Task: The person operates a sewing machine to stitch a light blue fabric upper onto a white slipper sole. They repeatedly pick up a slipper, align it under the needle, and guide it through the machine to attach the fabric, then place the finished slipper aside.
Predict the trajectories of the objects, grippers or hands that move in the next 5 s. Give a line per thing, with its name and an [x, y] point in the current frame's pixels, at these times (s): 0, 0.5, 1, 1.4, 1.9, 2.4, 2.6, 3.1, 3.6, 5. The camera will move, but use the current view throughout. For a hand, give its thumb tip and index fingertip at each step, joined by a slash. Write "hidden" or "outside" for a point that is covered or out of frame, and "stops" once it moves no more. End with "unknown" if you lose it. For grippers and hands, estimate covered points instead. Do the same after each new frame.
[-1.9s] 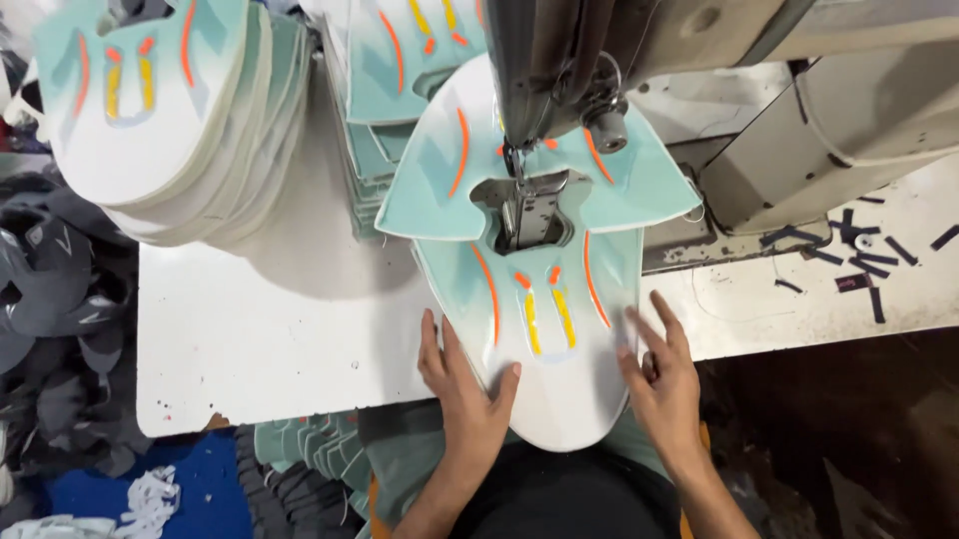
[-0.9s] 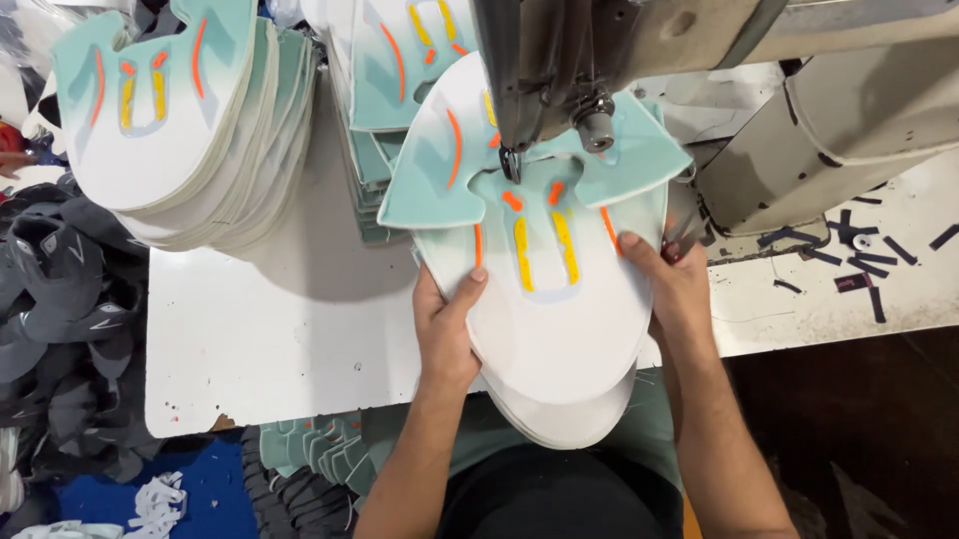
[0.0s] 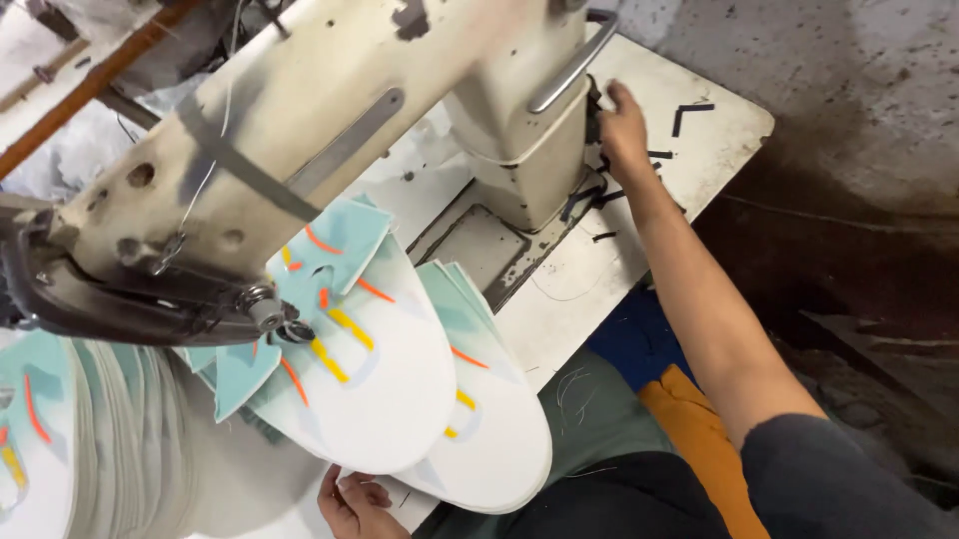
mint and white shoe upper: [277, 266] [277, 266] [252, 231] [148, 229] [184, 250] [170, 233] stops
mint and white shoe upper: [342, 347] [342, 347] [342, 347] [342, 347] [191, 439] [157, 433] [156, 419] [177, 333] [213, 327] [213, 334]
small metal thread snips: hidden hidden hidden hidden [439, 299] [434, 280] [431, 276] [418, 211] [433, 372] [456, 257]
left hand: [339, 477]/[335, 468] [208, 340]/[192, 320] [252, 252]/[197, 226] [145, 248]/[108, 231] [236, 287]/[199, 271] [326, 411]/[318, 372] [321, 408]/[309, 375] [291, 346]/[276, 322] [313, 371]/[314, 345] [256, 396]/[243, 376]
right hand: [611, 117]/[614, 84] [659, 199]/[636, 204] [369, 239]/[363, 212] [308, 278]/[256, 250] [401, 316]/[398, 276] [389, 305]/[384, 279] [385, 298]/[381, 270] [390, 243]/[382, 218] [414, 374]/[401, 316] [412, 282]/[407, 248]

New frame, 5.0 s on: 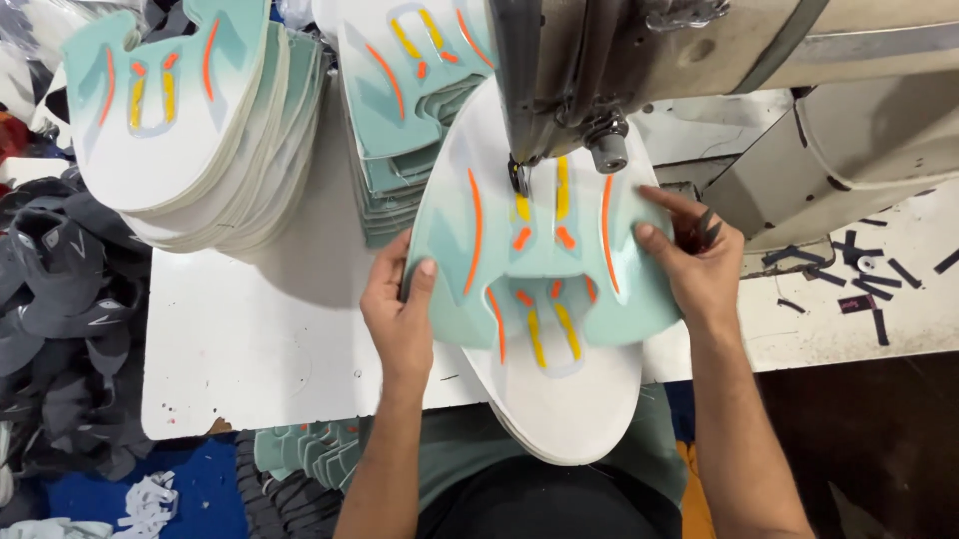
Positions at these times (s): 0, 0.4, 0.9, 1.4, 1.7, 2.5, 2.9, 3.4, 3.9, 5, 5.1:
mint and white shoe upper: [542, 195] [526, 156] [527, 154] [527, 154] [527, 154] [527, 154] [514, 125] [423, 68] [419, 57] stops
mint and white shoe upper: [553, 335] [553, 335] [550, 352] [553, 317] [544, 292] [549, 235] [549, 235] [549, 235] [542, 214] [561, 183] [555, 182]
small metal thread snips: [704, 232] [703, 174] [659, 389] [697, 310] [688, 280] hidden hidden hidden [671, 204] [688, 294] [690, 303]
left hand: [430, 261]/[417, 233] [410, 215]/[403, 192] [516, 388]/[443, 343] [482, 352]/[461, 278] [476, 294]/[468, 262] [370, 239]/[343, 211] [450, 147]/[419, 90] [388, 148]/[376, 110] [506, 283]/[478, 243] [499, 260]/[497, 231] [488, 252]/[488, 225]
right hand: [634, 231]/[647, 194] [650, 177]/[653, 147] [629, 375]/[646, 330] [633, 308]/[640, 278] [626, 280]/[630, 253] [776, 160]/[727, 171] [608, 173]/[573, 161] [649, 182]/[692, 138] [616, 205]/[616, 176] [606, 302]/[615, 251] [646, 273]/[639, 247]

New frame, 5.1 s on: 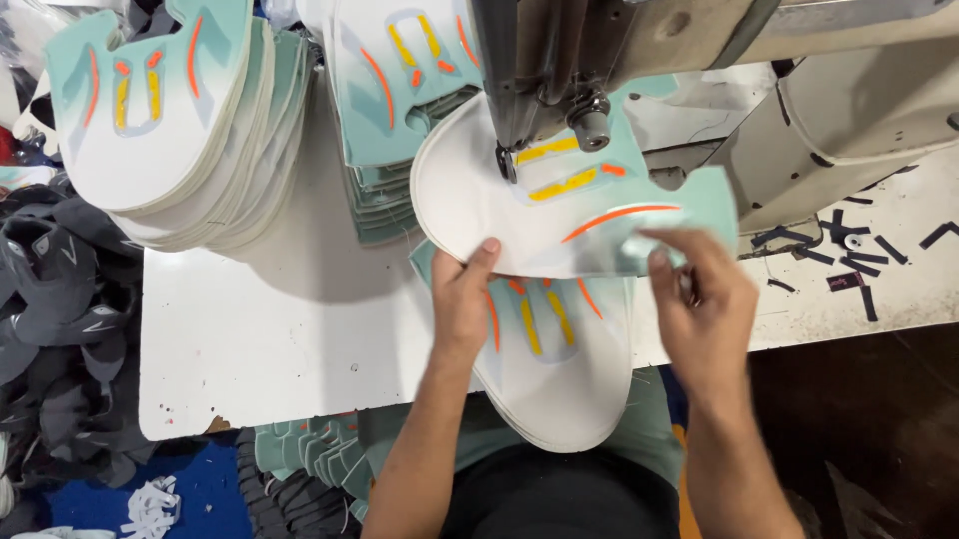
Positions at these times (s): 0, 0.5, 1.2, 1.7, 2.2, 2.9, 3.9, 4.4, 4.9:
mint and white shoe upper: [556, 168] [561, 178] [525, 207] [510, 153] [516, 130] [516, 130] [516, 130] [520, 88] [497, 93]
mint and white shoe upper: [545, 322] [545, 322] [545, 322] [545, 322] [542, 331] [542, 287] [557, 218] stops
small metal thread snips: [688, 284] [606, 296] [682, 226] [671, 145] [638, 360] [677, 277] hidden hidden hidden
left hand: [490, 239]/[490, 213] [533, 275]/[517, 237] [423, 258]/[415, 234] [409, 191]/[401, 172] [511, 372]/[444, 331] [476, 292]/[467, 256] [403, 118]/[348, 75] [442, 100]/[420, 66] [423, 109]/[405, 83]
right hand: [645, 256]/[638, 232] [614, 301]/[607, 236] [615, 237]/[643, 179] [612, 168]/[623, 136] [612, 345]/[626, 308] [619, 279]/[619, 256] [631, 116]/[641, 101] [595, 160]/[567, 139] [590, 167]/[591, 156]

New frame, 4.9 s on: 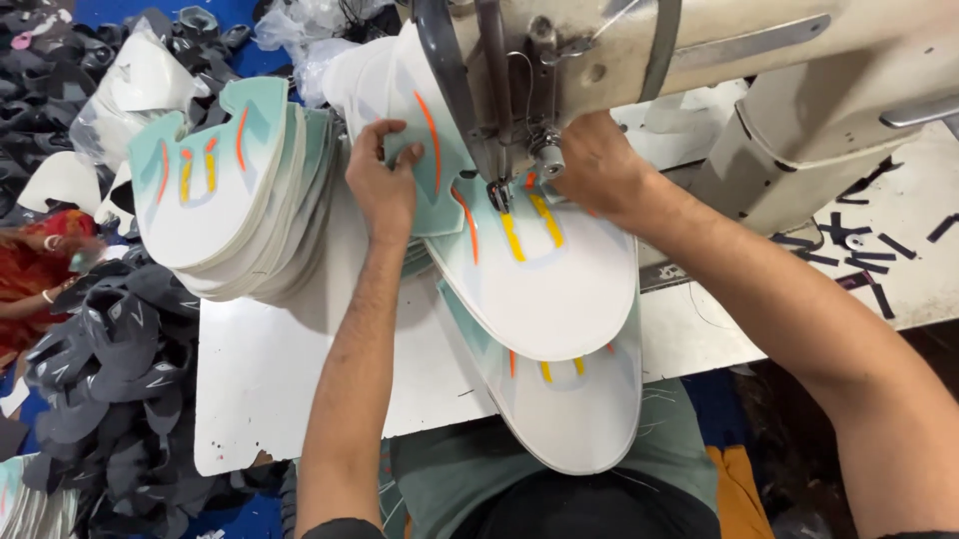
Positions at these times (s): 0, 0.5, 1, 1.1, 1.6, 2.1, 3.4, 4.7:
mint and white shoe upper: [468, 127] [463, 126] [394, 52] [387, 84] [362, 94] stops
mint and white shoe upper: [530, 231] [530, 231] [530, 231] [530, 231] [509, 232] [499, 223] [516, 185] [496, 202]
small metal thread snips: hidden hidden hidden hidden [634, 229] [625, 206] hidden [664, 226]
left hand: [416, 150]/[399, 129] [415, 144]/[399, 126] [365, 124]/[351, 88] [371, 157]/[362, 126] [492, 300]/[478, 266] [493, 290]/[471, 257] [488, 258]/[489, 237] [434, 269]/[421, 240]
right hand: [570, 184]/[570, 175] [591, 177]/[590, 177] [608, 120]/[607, 117] [614, 142]/[640, 116] [589, 244]/[581, 220] [574, 216]/[569, 192] [635, 234]/[638, 195] [611, 231]/[615, 201]

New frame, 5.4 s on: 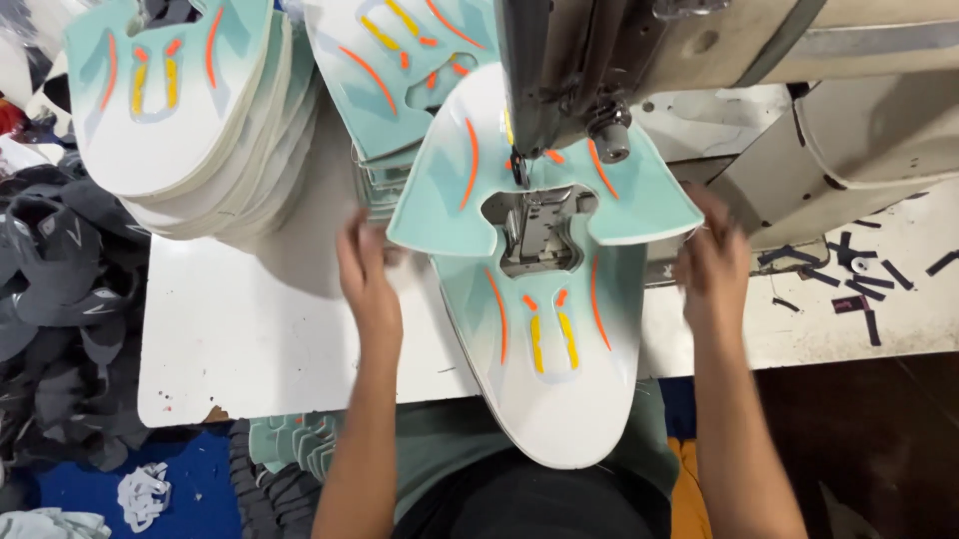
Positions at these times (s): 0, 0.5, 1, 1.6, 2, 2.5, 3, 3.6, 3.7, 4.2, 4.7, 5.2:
mint and white shoe upper: [532, 132] [532, 132] [532, 132] [532, 132] [532, 132] [485, 80] [386, 23] stops
mint and white shoe upper: [553, 341] [541, 328] [548, 281] [547, 225] [541, 221] [541, 221] [541, 221] [536, 212] [536, 196] [536, 158] [563, 176] [555, 179]
small metal thread snips: [666, 307] [645, 353] [680, 274] [676, 217] hidden hidden hidden [662, 182] [666, 165] [656, 144] [617, 315] [624, 291]
left hand: [370, 233]/[369, 210] [507, 375]/[443, 322] [475, 282]/[467, 252] [467, 222]/[455, 194] [404, 122]/[358, 84] [433, 79]/[416, 10] [369, 114]/[344, 76] [502, 287]/[479, 245] [499, 272]/[477, 230] [487, 215]/[467, 180] [518, 271]/[514, 242] [480, 251]/[481, 225]
right hand: [691, 215]/[684, 196] [616, 350]/[645, 313] [624, 274]/[625, 251] [633, 213]/[632, 196] [634, 101]/[644, 91] [550, 155]/[548, 92] [631, 167]/[678, 121] [611, 186]/[614, 164] [610, 176]/[616, 152] [615, 158]/[614, 131] [599, 296]/[621, 241] [608, 278]/[614, 233]

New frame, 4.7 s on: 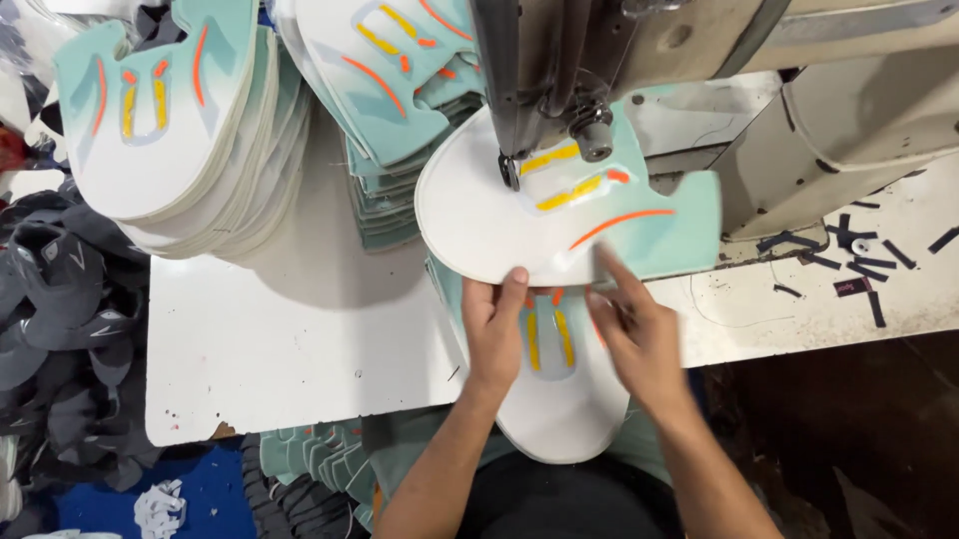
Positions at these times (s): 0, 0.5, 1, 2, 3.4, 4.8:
mint and white shoe upper: [560, 177] [552, 180] [546, 217] [516, 138] [516, 138] [491, 105]
mint and white shoe upper: [548, 340] [548, 340] [548, 340] [548, 340] [545, 287] [546, 222]
small metal thread snips: [620, 311] [626, 287] hidden hidden [673, 281] hidden
left hand: [520, 271]/[515, 243] [481, 253]/[481, 228] [454, 313]/[440, 283] [385, 278]/[393, 260] [482, 298]/[475, 261] [440, 128]/[412, 81]
right hand: [601, 293]/[620, 238] [609, 275]/[613, 230] [668, 266]/[669, 234] [684, 227]/[674, 211] [627, 278]/[625, 266] [594, 145]/[604, 141]

